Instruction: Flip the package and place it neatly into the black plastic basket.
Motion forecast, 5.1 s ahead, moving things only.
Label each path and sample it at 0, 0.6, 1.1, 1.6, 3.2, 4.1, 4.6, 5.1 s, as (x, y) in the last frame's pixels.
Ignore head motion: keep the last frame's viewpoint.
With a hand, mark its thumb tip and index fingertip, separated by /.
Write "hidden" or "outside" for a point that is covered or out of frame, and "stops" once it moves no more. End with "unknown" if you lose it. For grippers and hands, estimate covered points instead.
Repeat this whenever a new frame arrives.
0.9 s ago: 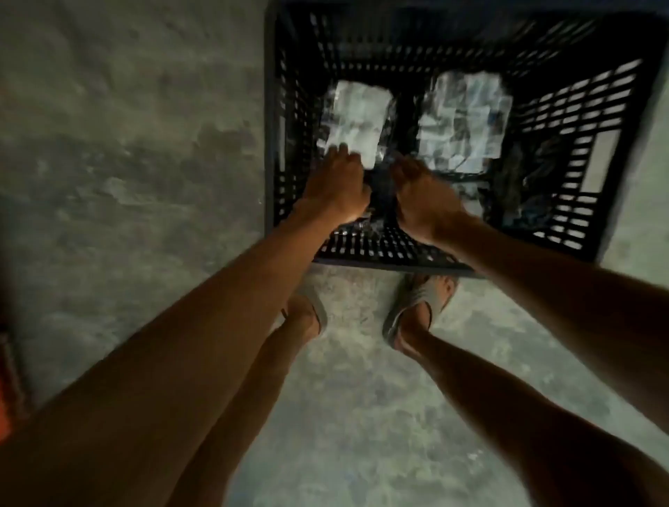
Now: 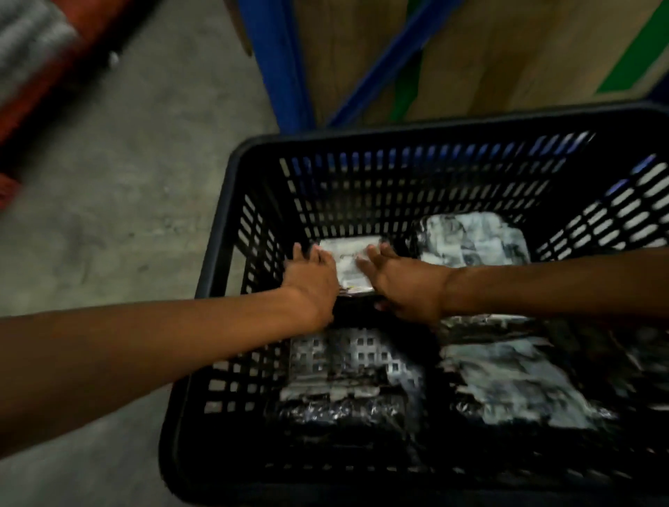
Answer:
black wrapped package with white label: (347, 266) (371, 272) (349, 292) (349, 292) (356, 329) stops
black wrapped package with white label: (340, 408) (340, 408) (340, 408) (340, 408) (344, 270) (354, 282) hidden hidden
large black wrapped package with white label: (474, 249) (474, 249) (474, 249) (474, 249) (474, 249) (509, 215) (359, 266) (336, 259)
left hand: (327, 311)/(321, 249) (330, 214)/(323, 248) unknown
right hand: (383, 299)/(367, 256) (376, 229)/(390, 243) (354, 269)/(379, 244) (378, 344)/(358, 303) (388, 250)/(400, 237) (543, 203)/(531, 199) (386, 232)/(377, 214) (365, 240)/(379, 202)

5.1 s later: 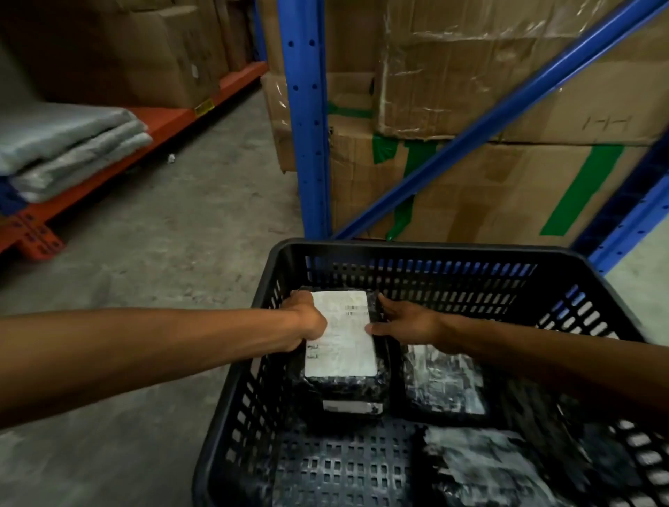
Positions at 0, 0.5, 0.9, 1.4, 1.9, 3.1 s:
small black wrapped package with white label: (444, 382) (444, 382) (452, 360) (483, 360) (459, 362) (449, 376)
left hand: (310, 321)/(295, 310) (438, 410)/(426, 362) (430, 381)/(415, 343) (476, 332)/(444, 342) (431, 327)/(413, 324) (459, 495)/(457, 448)
right hand: (365, 325)/(378, 295) (490, 414)/(469, 355) (483, 415)/(463, 349) (506, 365)/(485, 341) (452, 324)/(458, 330) (557, 489)/(522, 468)

